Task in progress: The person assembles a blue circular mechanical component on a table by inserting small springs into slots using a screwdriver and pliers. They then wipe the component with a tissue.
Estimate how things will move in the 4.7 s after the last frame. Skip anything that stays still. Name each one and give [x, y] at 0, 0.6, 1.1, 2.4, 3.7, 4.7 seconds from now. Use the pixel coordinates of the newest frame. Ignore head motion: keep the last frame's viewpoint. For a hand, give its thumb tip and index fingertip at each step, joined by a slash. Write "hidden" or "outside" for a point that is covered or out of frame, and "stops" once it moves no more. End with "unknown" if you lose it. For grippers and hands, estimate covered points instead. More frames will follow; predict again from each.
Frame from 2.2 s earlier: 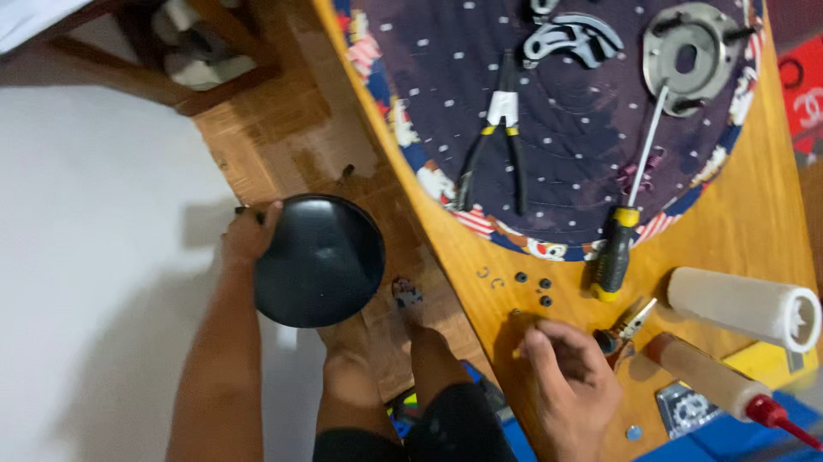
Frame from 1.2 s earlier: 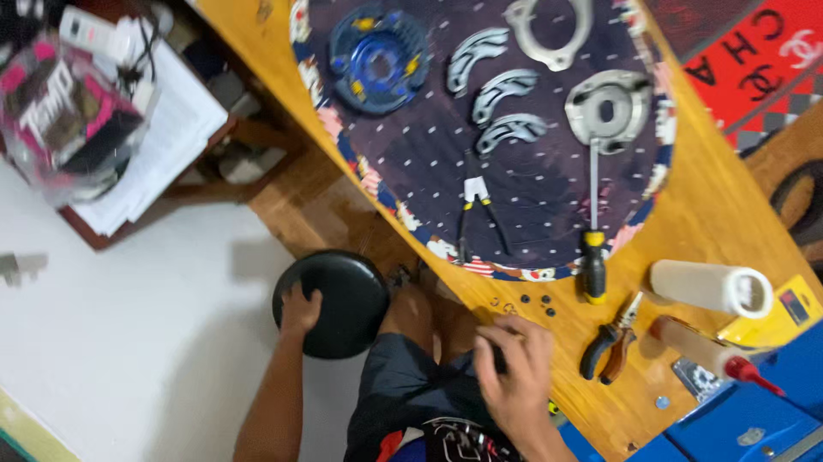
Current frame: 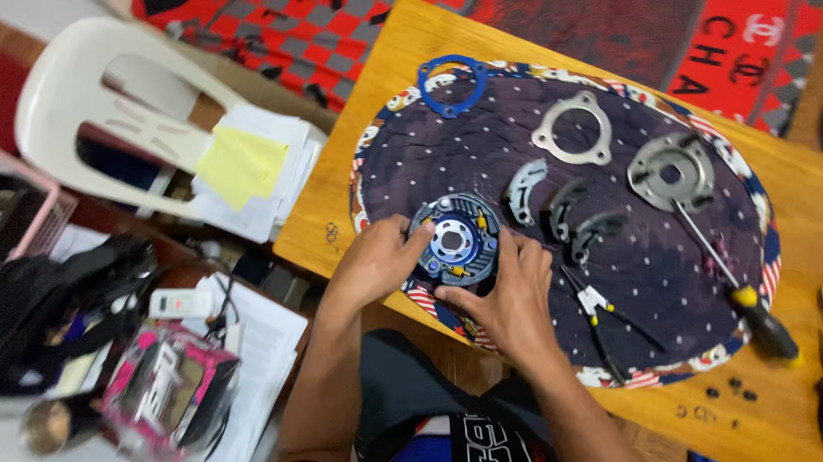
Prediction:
blue circular clutch assembly: [453, 240] [489, 248] [510, 226] [622, 243] stops
white tissue piece: hidden hidden hidden [786, 89] [750, 91] [732, 164]
left hand: [426, 226]/[407, 239] [462, 265]/[464, 254] [493, 239]/[474, 265] [773, 81]/[763, 70] [758, 62]/[733, 48] [810, 88]/[759, 115]
right hand: [441, 296]/[500, 225] [522, 275]/[516, 239] [556, 233]/[568, 192] outside outside [748, 179]/[772, 118]

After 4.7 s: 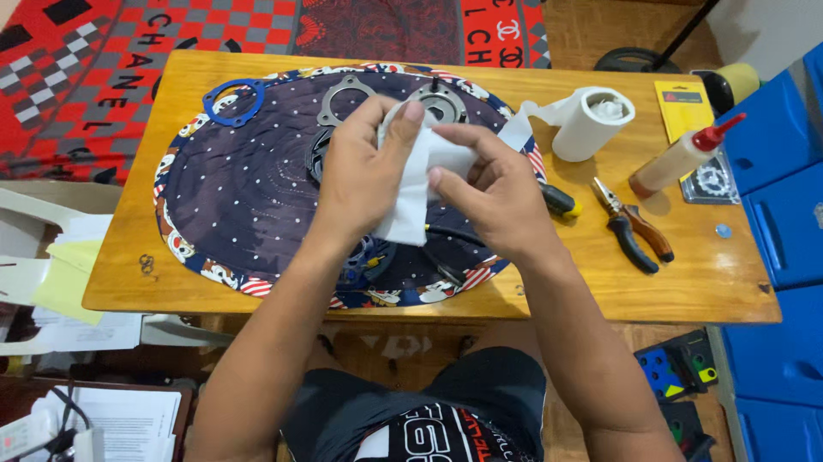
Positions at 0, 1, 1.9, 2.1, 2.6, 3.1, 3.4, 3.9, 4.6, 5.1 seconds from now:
blue circular clutch assembly: [365, 258] [365, 258] [365, 258] [365, 258] [365, 258] [337, 281] [336, 279] [340, 279] [341, 290] [337, 285]
white tissue piece: [417, 173] [483, 132] [406, 214] [386, 243] [462, 297] [384, 286] [396, 281] [361, 269] [361, 274] [407, 259]
white tissue roll: [592, 123] [539, 116] [624, 202] stops
left hand: [418, 105]/[419, 131] [495, 106]/[489, 98] [394, 183]/[398, 162] [376, 233]/[377, 223] [402, 351]/[400, 300] [369, 332]/[322, 252] [369, 331]/[322, 253] [376, 334]/[324, 252] [377, 338]/[320, 258] [377, 341]/[313, 263]
right hand: [433, 183]/[439, 131] [542, 124]/[555, 83] [412, 192]/[416, 178] [403, 224]/[408, 208] [467, 290]/[468, 275] [397, 293]/[383, 274] [397, 283]/[395, 258] [370, 272]/[363, 257] [376, 275]/[371, 261] [400, 253]/[403, 241]

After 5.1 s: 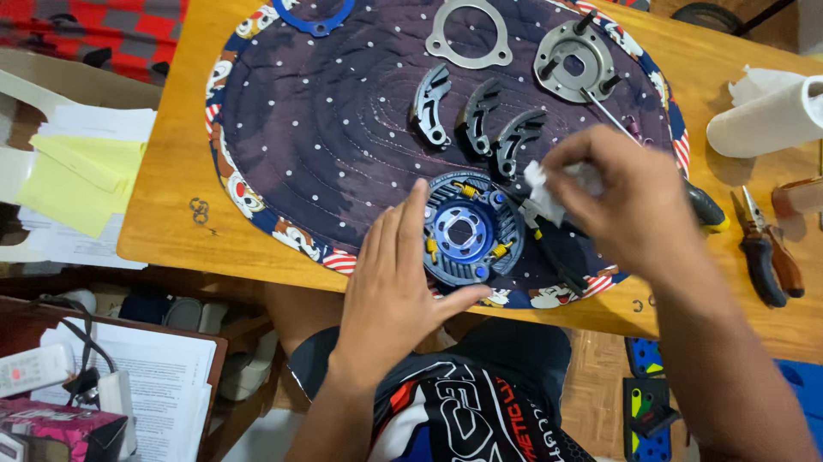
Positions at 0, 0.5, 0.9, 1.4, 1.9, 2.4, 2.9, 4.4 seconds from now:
blue circular clutch assembly: [463, 230] [455, 232] [489, 246] [498, 245] [515, 252] [501, 256] [514, 247] [510, 198]
white tissue piece: [545, 191] [476, 197] [544, 191] [522, 273] [491, 317] [541, 282] [499, 283] hidden
white tissue roll: [769, 118] [769, 118] [769, 118] [769, 118] [769, 118] [769, 118] [769, 118] [793, 10]
left hand: [487, 296]/[414, 182] [486, 289]/[416, 195] [507, 322]/[420, 214] [516, 317]/[475, 183] [522, 325]/[475, 214] [510, 318]/[459, 223] [492, 282]/[461, 209] [469, 234]/[442, 187]
right hand: [537, 179]/[543, 161] [487, 199]/[490, 192] [541, 183]/[534, 164] [543, 292]/[533, 267] [521, 341]/[502, 308] [552, 303]/[542, 268] [512, 352]/[502, 304] outside

